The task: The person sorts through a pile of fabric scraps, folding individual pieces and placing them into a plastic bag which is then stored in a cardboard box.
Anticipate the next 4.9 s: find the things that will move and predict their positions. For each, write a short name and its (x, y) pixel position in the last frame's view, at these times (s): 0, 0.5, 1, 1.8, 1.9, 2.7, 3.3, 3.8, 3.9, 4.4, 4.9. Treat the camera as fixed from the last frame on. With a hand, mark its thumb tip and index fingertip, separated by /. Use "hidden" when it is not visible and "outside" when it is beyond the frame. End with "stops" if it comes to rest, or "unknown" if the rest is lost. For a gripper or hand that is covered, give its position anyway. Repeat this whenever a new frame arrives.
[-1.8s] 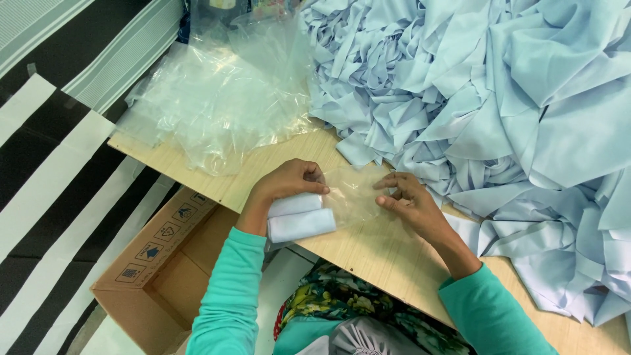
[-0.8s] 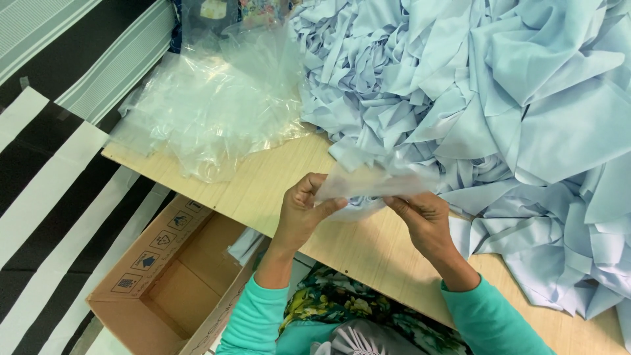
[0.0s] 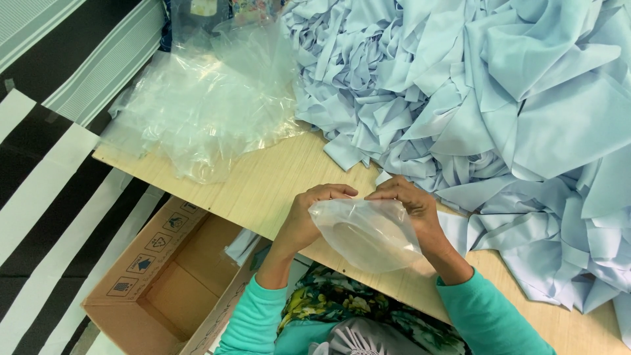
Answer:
clear plastic bag with fabric rolls: (363, 227) (352, 218) (337, 239) (331, 229) (331, 228) (310, 262) (232, 273) (217, 245) (221, 243) (227, 232) (239, 234)
left hand: (353, 219)/(351, 206) (335, 208)/(347, 203) (330, 271)/(337, 261) (309, 246)/(314, 242) (309, 244)/(307, 233) (297, 273)/(297, 257) (238, 279)/(234, 267) (219, 239)/(213, 247) (223, 238)/(218, 247) (220, 230)/(218, 233) (233, 233)/(215, 246)
right hand: (381, 207)/(369, 197) (370, 207)/(361, 200) (361, 271)/(350, 251) (378, 238)/(379, 225) (369, 256)/(369, 248) (329, 286)/(298, 262) (237, 263)/(235, 249) (236, 264)/(231, 257) (239, 263)/(233, 258) (220, 313)/(222, 294) (230, 308)/(232, 302)

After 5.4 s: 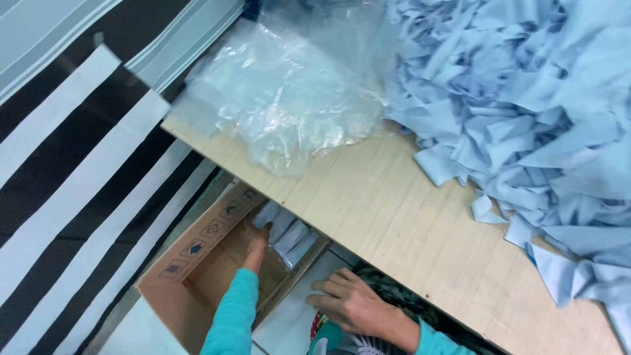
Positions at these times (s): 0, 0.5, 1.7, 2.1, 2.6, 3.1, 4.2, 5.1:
clear plastic bag with fabric rolls: (275, 220) (296, 225) stops
bunch of pale blue fabric scraps: hidden hidden outside (598, 119) (558, 119) (617, 135) hidden hidden
long pale blue fabric piece: hidden hidden outside outside outside outside outside (544, 299)
left hand: (270, 222)/(245, 219) (399, 208)/(403, 199) outside (589, 109)/(580, 111) (580, 98)/(571, 85) (594, 232)/(606, 224) (617, 283)/outside (410, 208)/(430, 203)
right hand: (315, 309)/(308, 299) (585, 308)/(576, 293) outside outside outside outside outside outside

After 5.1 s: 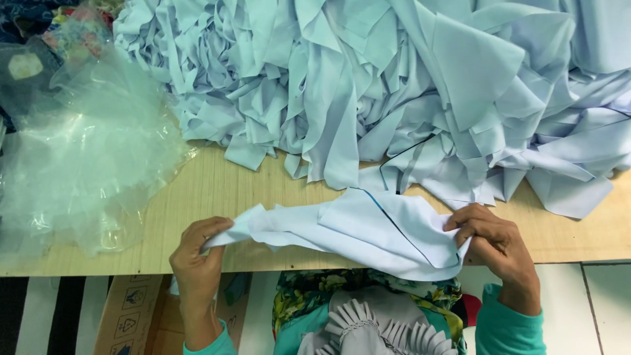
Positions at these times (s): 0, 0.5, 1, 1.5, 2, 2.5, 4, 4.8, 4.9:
long pale blue fabric piece: (360, 240) (380, 231) (384, 231) (382, 241) (371, 244) (369, 235) (367, 223) (361, 211) (361, 211)
pale blue fabric piece with dark edge: (380, 219) (421, 211) (420, 211) (407, 213) (397, 213) (394, 238) (394, 246) (397, 223) (397, 222)
tapered pale blue fabric scrap: (246, 225) (198, 162) (215, 171) stops
left hand: (224, 236)/(229, 224) (163, 124)/(123, 106) (300, 217)/(286, 214) (303, 220)/(304, 211) (290, 222)/(284, 211) (290, 226)/(282, 200) (290, 189)/(284, 189) (341, 204)/(327, 200) (341, 202)/(332, 201)
right hand: (472, 240)/(462, 251) (511, 228)/(495, 217) (504, 232)/(495, 223) (398, 215)/(410, 211) (420, 239)/(416, 223) (465, 233)/(479, 214) (462, 227)/(472, 228) (471, 205)/(486, 171) (472, 211)/(485, 177)

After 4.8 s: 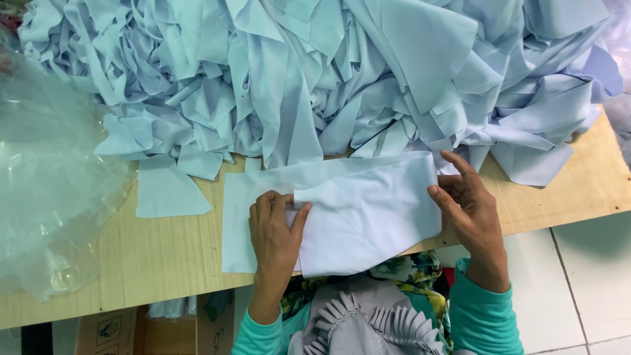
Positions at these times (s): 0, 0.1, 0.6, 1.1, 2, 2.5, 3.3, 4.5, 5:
long pale blue fabric piece: (320, 207) (320, 207) (320, 207) (320, 207) (351, 218) (361, 216) (347, 223) stops
pale blue fabric piece with dark edge: (367, 217) (367, 216) (340, 209) (335, 212) (366, 209) (365, 209) (345, 212) stops
tapered pale blue fabric scrap: (168, 187) (168, 187) (168, 187) (168, 187) (168, 187) (168, 187) (168, 187) (203, 219) (326, 221)
left hand: (308, 204)/(293, 202) (307, 203)/(298, 203) (278, 198)/(256, 175) (262, 215)/(251, 197) (274, 218)/(266, 219) (289, 216)/(280, 216) (263, 224)/(257, 221) (281, 263)/(275, 258) (249, 242)/(247, 228)
right hand: (437, 189)/(449, 152) (439, 194)/(448, 158) (403, 196)/(422, 163) (419, 201)/(411, 184) (431, 205)/(431, 187) (427, 208)/(428, 187) (429, 201)/(441, 184) (326, 267)/(314, 237) (393, 230)/(383, 209)

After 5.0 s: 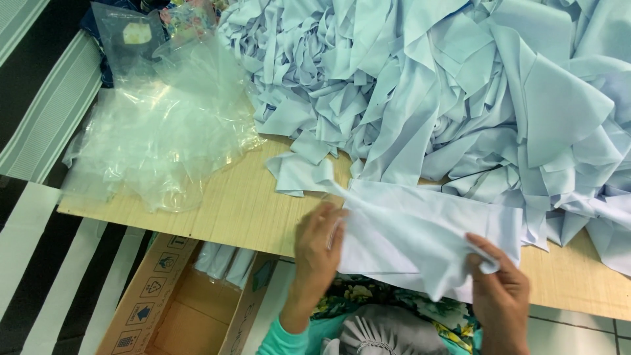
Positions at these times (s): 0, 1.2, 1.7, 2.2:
tapered pale blue fabric scrap: (409, 235) (468, 230) (508, 241) (612, 284)
left hand: (343, 225)/(347, 212) (379, 148)/(378, 141) (392, 161)/(399, 150) (409, 234)/(413, 214)
right hand: (477, 263)/(470, 241) (483, 250)/(480, 230) (538, 269)/(540, 247) outside

